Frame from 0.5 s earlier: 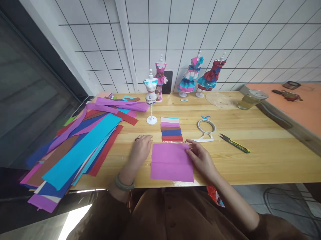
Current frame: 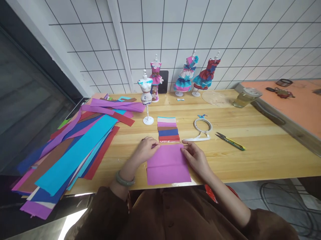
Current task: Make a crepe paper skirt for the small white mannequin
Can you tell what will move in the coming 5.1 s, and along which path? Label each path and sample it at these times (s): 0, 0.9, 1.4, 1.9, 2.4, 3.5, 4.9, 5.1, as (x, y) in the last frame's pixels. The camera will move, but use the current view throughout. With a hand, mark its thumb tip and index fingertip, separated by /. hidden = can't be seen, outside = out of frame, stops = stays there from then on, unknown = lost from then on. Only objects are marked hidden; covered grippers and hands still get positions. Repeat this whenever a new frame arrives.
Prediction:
magenta crepe paper sheet: (168, 165) (168, 160) (172, 165) (177, 164) (177, 165) (176, 159) stops
left hand: (160, 146)/(160, 149) (158, 143)/(159, 145) (157, 148)/(161, 141) (159, 147)/(164, 139) (159, 145)/(163, 133) stops
right hand: (183, 149)/(182, 143) (182, 145)/(183, 145) (185, 149)/(187, 150) (188, 147)/(189, 141) (172, 146)/(172, 150) (171, 142)/(171, 144) stops

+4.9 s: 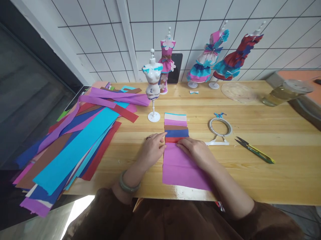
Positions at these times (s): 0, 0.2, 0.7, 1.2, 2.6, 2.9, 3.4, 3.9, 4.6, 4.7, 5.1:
magenta crepe paper sheet: (184, 165) (184, 165) (184, 165) (184, 165) (187, 165) (188, 165) (183, 163) (186, 163) (193, 164) stops
black and yellow thread snips: (255, 151) (255, 151) (255, 151) (255, 151) (255, 151) (255, 151) (255, 151) (255, 151) (253, 150) (254, 151) (258, 165)
left hand: (164, 146)/(168, 134) (164, 146)/(168, 134) (164, 145)/(168, 134) (165, 143)/(167, 134) (164, 143)/(167, 135) (164, 145)/(167, 135) (165, 146)/(167, 135) (165, 143)/(165, 132) (195, 179)/(193, 156) (195, 181)/(194, 157) (197, 183)/(195, 158)
right hand: (179, 145)/(178, 145) (179, 144)/(178, 145) (178, 144)/(178, 145) (180, 145)/(180, 144) (195, 144)/(195, 147) (194, 144)/(193, 146) (196, 150)/(188, 147) (211, 153)/(203, 143) (256, 156)/(249, 149) (261, 157)/(252, 152) (260, 162)/(252, 163)

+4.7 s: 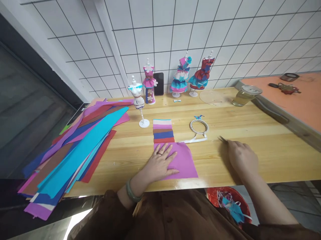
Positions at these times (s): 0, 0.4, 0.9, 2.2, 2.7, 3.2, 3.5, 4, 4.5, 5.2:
magenta crepe paper sheet: (179, 161) (179, 161) (174, 157) (174, 158) (172, 157) (174, 158) (174, 160) (174, 161) (171, 162) (173, 161)
black and yellow thread snips: (227, 143) (226, 153) (204, 168) (199, 174) (182, 172) (192, 164) (217, 154) (203, 149) (181, 156) (194, 156)
left hand: (178, 173)/(178, 153) (179, 174)/(178, 153) (188, 202)/(184, 171) (166, 167)/(170, 159) (172, 178)/(169, 153) (175, 166)/(167, 143) (156, 141)/(152, 133) (162, 143)/(164, 135) (167, 142)/(173, 139) (152, 138)/(153, 138)
right hand: (232, 147)/(227, 144) (227, 150)/(223, 152) (203, 169)/(202, 174) (186, 177)/(188, 175) (173, 175)/(169, 180) (180, 163)/(184, 173) (206, 153)/(205, 150) (197, 149)/(194, 147) (186, 158)/(179, 152) (190, 157)/(187, 153)

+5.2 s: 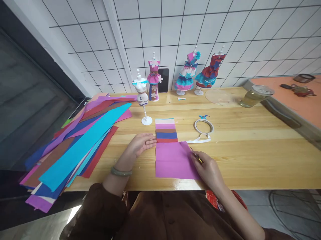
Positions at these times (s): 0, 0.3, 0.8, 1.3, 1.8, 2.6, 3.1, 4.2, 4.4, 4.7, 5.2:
magenta crepe paper sheet: (175, 161) (174, 160) (175, 161) (175, 160) (175, 160) (177, 161) (177, 161) (183, 163) (184, 162) (185, 163) (178, 160)
multicolor striped crepe paper panel: (166, 131) (165, 130) (166, 131) (166, 131) (167, 131) (169, 131) (173, 132) (183, 135) (184, 135) (185, 135) (173, 134)
black and yellow thread snips: (197, 157) (197, 157) (197, 157) (198, 158) (198, 157) (200, 156) (201, 156) (203, 155) stops
left hand: (155, 136)/(155, 136) (158, 143)/(156, 129) (157, 143)/(159, 129) (157, 144)/(160, 130) (161, 145)/(161, 130) (170, 144)/(166, 129) (170, 142)/(167, 129) (182, 144)/(180, 131) (183, 143)/(181, 131) (186, 145)/(186, 132) (164, 139)/(161, 130)

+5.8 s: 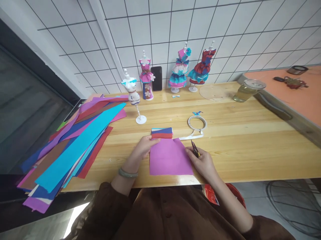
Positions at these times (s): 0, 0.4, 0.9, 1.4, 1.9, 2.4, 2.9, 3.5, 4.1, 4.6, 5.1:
magenta crepe paper sheet: (170, 157) (170, 157) (175, 158) (175, 160) (170, 161) (170, 161) (170, 161) (168, 163) (168, 164) (169, 163) (162, 166)
black and yellow thread snips: (196, 149) (195, 149) (194, 149) (196, 151) (195, 153) (198, 152) (197, 152) (196, 145) (195, 145) (194, 150) (173, 165)
left hand: (163, 140)/(164, 139) (165, 140)/(164, 142) (170, 141)/(167, 148) (169, 141)/(168, 148) (161, 141)/(162, 143) (158, 141)/(158, 147) (162, 150)/(160, 138) (159, 152)/(160, 143) (159, 152)/(162, 142) (151, 148)/(150, 140) (168, 144)/(175, 140)
right hand: (187, 150)/(184, 150) (186, 150)/(184, 150) (187, 150)/(184, 150) (187, 151)/(184, 152) (187, 154)/(184, 154) (189, 154)/(187, 153) (189, 155)/(188, 150) (189, 147)/(187, 143) (190, 145)/(189, 148) (186, 151)/(186, 147) (178, 162)/(170, 158)

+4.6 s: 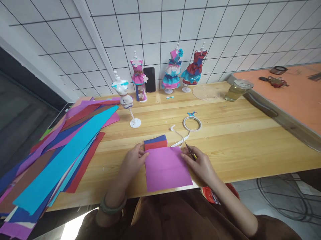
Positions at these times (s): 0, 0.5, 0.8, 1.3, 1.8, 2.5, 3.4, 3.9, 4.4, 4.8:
magenta crepe paper sheet: (167, 168) (160, 172) (159, 171) (157, 173) (162, 170) (165, 169) (165, 171) (164, 173) (167, 169) (161, 165)
multicolor striped crepe paper panel: (155, 142) (157, 141) (158, 140) (158, 140) (158, 140) (160, 140) (160, 139) (161, 142) (159, 143) (149, 142)
black and yellow thread snips: (191, 153) (171, 170) (171, 171) (169, 171) (181, 160) (179, 156) (178, 156) (179, 163) (190, 159) (198, 141)
left hand: (148, 153)/(146, 144) (165, 148)/(172, 143) (167, 148)/(172, 145) (168, 153)/(166, 158) (165, 151)/(165, 156) (167, 150)/(167, 153) (166, 149)/(166, 152) (162, 143)/(161, 139) (155, 142)/(154, 143) (146, 141)/(143, 140)
right hand: (184, 154)/(183, 150) (176, 167)/(167, 163) (176, 168)/(166, 163) (173, 168)/(165, 163) (181, 155)/(182, 169) (178, 152)/(179, 163) (177, 152)/(180, 163) (178, 158)/(182, 172) (183, 163)/(183, 160) (195, 146)/(195, 141)

